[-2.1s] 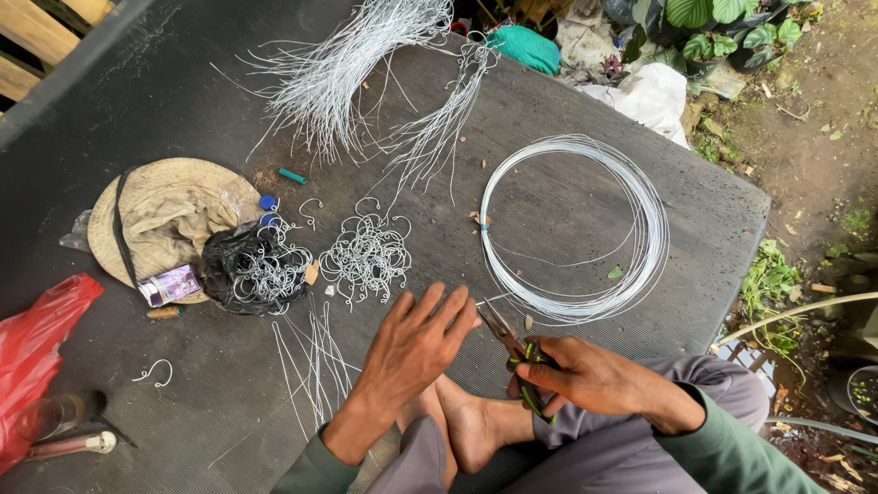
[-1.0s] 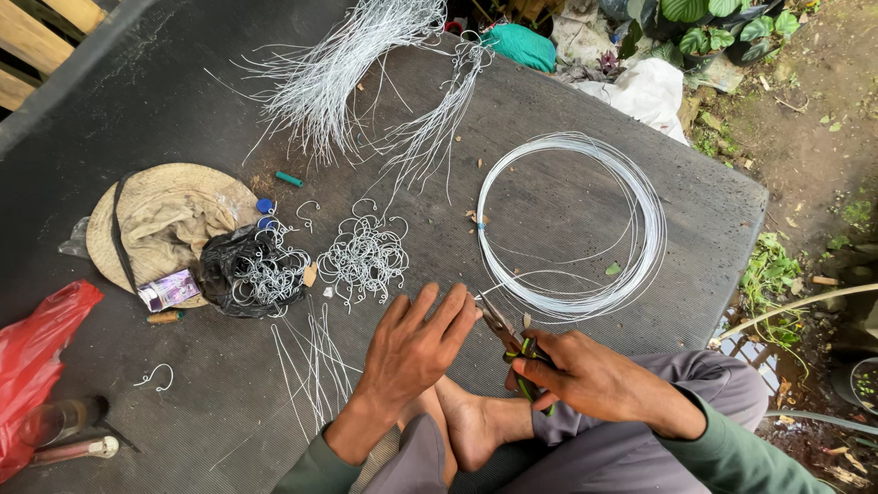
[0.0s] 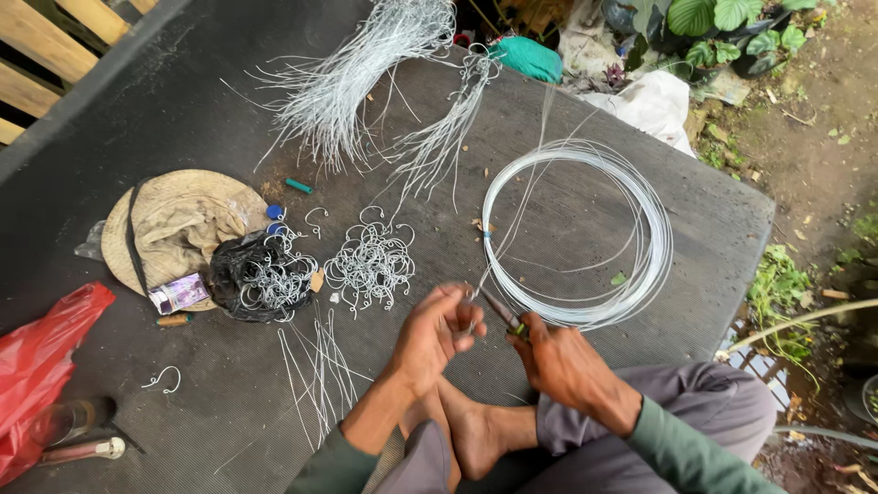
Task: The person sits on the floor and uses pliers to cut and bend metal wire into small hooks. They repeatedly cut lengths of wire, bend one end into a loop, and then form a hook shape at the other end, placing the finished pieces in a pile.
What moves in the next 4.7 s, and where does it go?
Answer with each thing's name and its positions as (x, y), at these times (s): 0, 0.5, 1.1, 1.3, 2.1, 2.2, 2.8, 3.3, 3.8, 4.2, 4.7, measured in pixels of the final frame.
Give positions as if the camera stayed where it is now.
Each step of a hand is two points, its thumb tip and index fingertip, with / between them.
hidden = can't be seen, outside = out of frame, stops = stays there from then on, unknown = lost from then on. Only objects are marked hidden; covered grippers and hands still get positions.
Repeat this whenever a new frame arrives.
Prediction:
green and black pliers: (512, 324) (512, 324) (512, 339) (509, 336) (505, 332) (509, 317) (506, 321) (515, 301) (513, 310) (503, 320) (522, 368)
wire hanger with hook: (479, 287) (478, 287) (480, 290) (479, 285) (468, 274) (470, 268) (483, 285) (486, 280) (491, 295) (477, 287) (416, 257)
left hand: (456, 286)/(467, 283) (462, 288)/(466, 300) (470, 306)/(459, 285) (472, 305)/(459, 285) (460, 294)/(455, 282) (457, 295)/(452, 284) (467, 301)/(473, 314) (459, 296)/(476, 313) (465, 308)/(481, 326) (461, 301)/(461, 313) (401, 267)/(396, 257)
right hand: (514, 340)/(529, 327) (511, 339)/(527, 329) (508, 358)/(514, 347) (503, 353)/(515, 348) (505, 354)/(510, 316) (515, 342)/(518, 311) (500, 330)/(515, 312) (507, 319)/(515, 284) (516, 320)/(518, 285) (505, 339)/(512, 308) (482, 403)/(489, 359)

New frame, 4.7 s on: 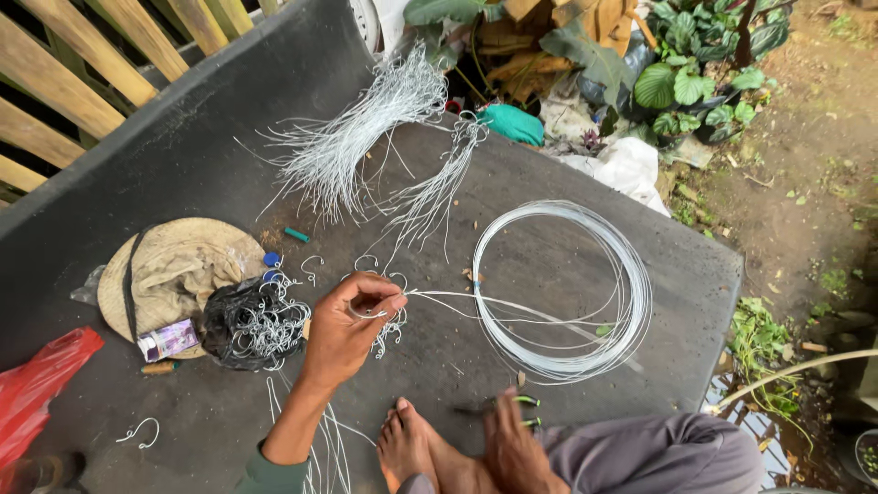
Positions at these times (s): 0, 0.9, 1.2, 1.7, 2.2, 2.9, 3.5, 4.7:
green and black pliers: (519, 409) (490, 396) (490, 396) (500, 402) (500, 388) (465, 361) (464, 368) (478, 389)
wire hanger with hook: (418, 294) (401, 243) (385, 254) (300, 242) (299, 256) (314, 260) (340, 238) (327, 237)
left hand: (404, 303)/(400, 294) (364, 258)/(363, 215) (480, 323)/(493, 320) (394, 284)/(411, 282) (397, 293)/(413, 290) (415, 312)/(429, 310) (412, 305)/(428, 305) (409, 306)/(425, 306)
right hand: (479, 446)/(486, 400) (505, 347)/(497, 345) (478, 339)/(473, 327) (511, 429)/(495, 383) (495, 408)/(494, 395) (454, 374)/(447, 369) (451, 379)/(444, 377) (476, 406)/(483, 394)

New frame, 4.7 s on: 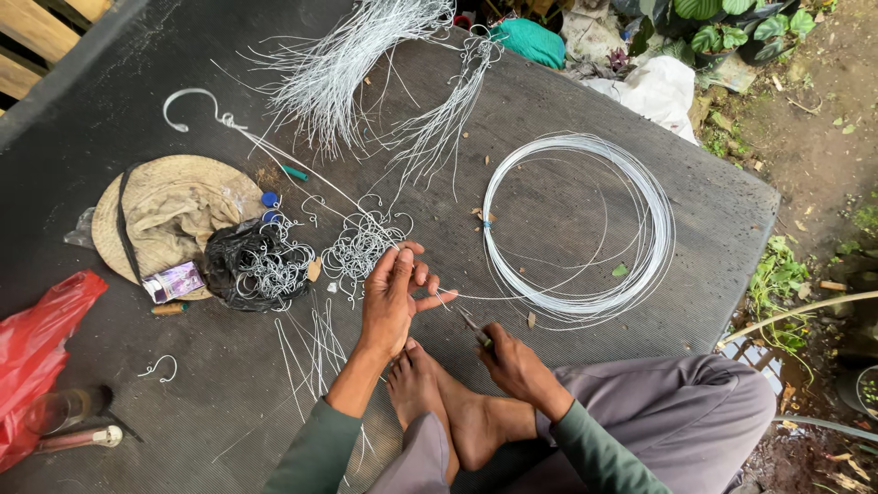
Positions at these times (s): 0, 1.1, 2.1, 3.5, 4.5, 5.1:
green and black pliers: (483, 338) (496, 350) (496, 350) (484, 370) (475, 317) (477, 319)
wire hanger with hook: (316, 178) (317, 192) (403, 246) (249, 202) (261, 193) (256, 207)
left hand: (410, 254)/(427, 254) (418, 246)/(436, 242) (435, 274)/(445, 265) (398, 257)/(412, 252) (412, 270)/(428, 261) (416, 274)/(430, 265)
right hand: (480, 352)/(487, 340) (484, 286)/(476, 281) (492, 291)/(489, 284) (486, 381)/(488, 367) (470, 332)/(458, 311) (467, 335)/(466, 329)

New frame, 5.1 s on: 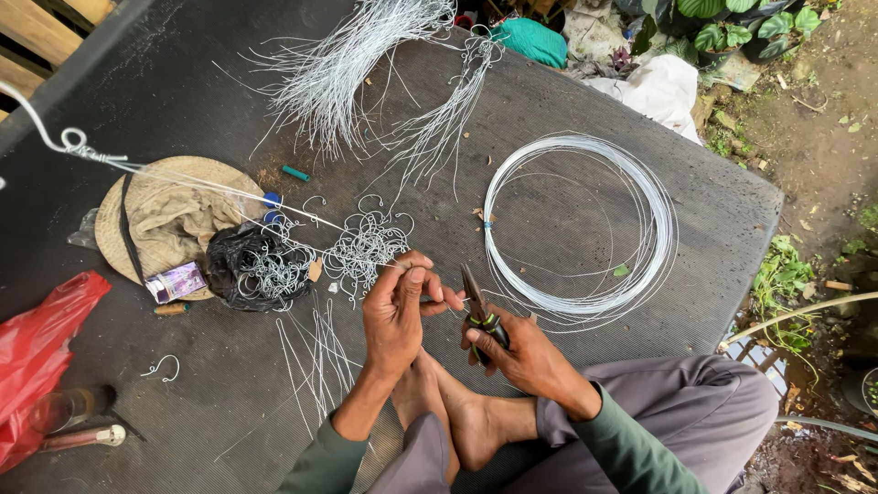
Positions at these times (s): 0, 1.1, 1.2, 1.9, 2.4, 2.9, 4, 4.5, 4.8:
green and black pliers: (479, 317) (493, 349) (497, 356) stops
wire hanger with hook: (261, 206) (277, 189) (264, 191) (266, 192) (275, 235) (446, 179) (448, 125) hidden hidden
left hand: (419, 272)/(433, 265) (403, 259)/(419, 253) (405, 259)/(419, 253) (410, 263)/(425, 255) (420, 276)/(432, 267) (443, 290)/(453, 282) (332, 335)/(338, 310) (347, 357)/(353, 333) (353, 361)/(365, 328)
right hand: (470, 334)/(469, 329) (492, 359)/(502, 335) (481, 360)/(484, 343) (465, 310)/(459, 300) (473, 288)/(468, 276) (489, 271)/(477, 257) (505, 173)/(506, 179) (579, 290)/(574, 278) (599, 292)/(600, 274)

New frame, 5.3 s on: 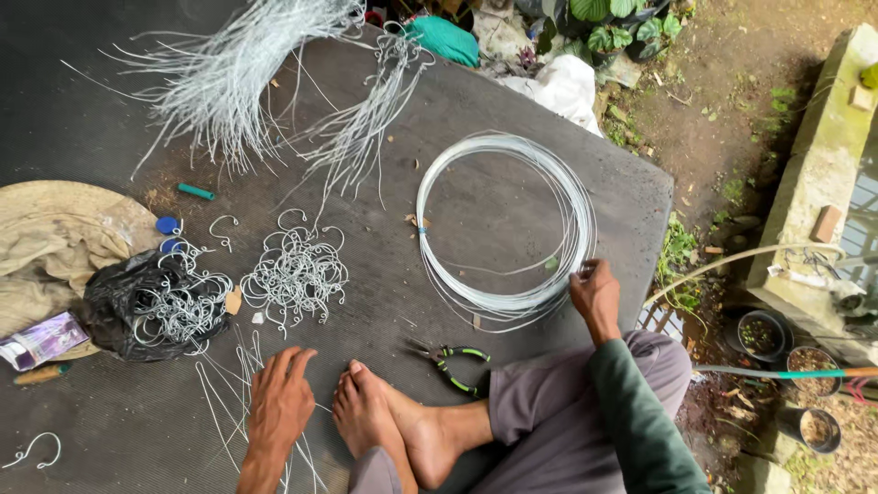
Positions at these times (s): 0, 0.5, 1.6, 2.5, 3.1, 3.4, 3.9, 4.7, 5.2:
thin wire strand: hidden (560, 289) (603, 234) hidden hidden (511, 270) (478, 266) (411, 331) (407, 333)
thin wire strand: hidden hidden hidden hidden hidden hidden (107, 377) outside outside
left hand: (300, 381)/(308, 351) (321, 378)/(331, 348) (382, 348)/(398, 324) (366, 288)/(374, 267) (342, 308)/(353, 296) (167, 387)/(155, 375) (105, 381)/(113, 378) outside outside
right hand: (573, 271)/(594, 259) (557, 291)/(584, 301) (609, 259)/(606, 256) (642, 106)/(626, 98) (368, 471)/(345, 370) outside/(316, 392) (341, 406)/(316, 412) (422, 336)/(411, 331) (413, 340)/(399, 344)

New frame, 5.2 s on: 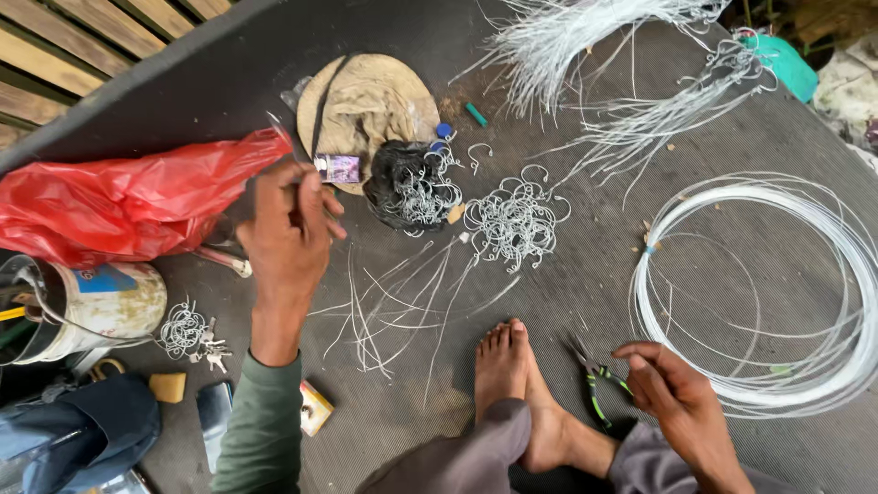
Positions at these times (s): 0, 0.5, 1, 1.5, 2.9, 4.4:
thin wire strand: (631, 351) (609, 322) (777, 350) (773, 335) (746, 354) (762, 357)
thin wire strand: (292, 154) (652, 272) (786, 346) (781, 336) (763, 360) (784, 369)
thin wire strand: hidden hidden hidden (424, 262) (458, 232) (476, 249)
left hand: (317, 181)/(309, 173) (645, 275)/(647, 270) (483, 331)/(490, 294) (468, 291)/(465, 271) (473, 215)/(460, 219) (558, 239)/(543, 242)
right hand: (634, 362)/(614, 355) (595, 337)/(590, 320) (772, 344)/(751, 339) (788, 335)/(754, 330) (791, 370)/(765, 353) (799, 375)/(776, 353)

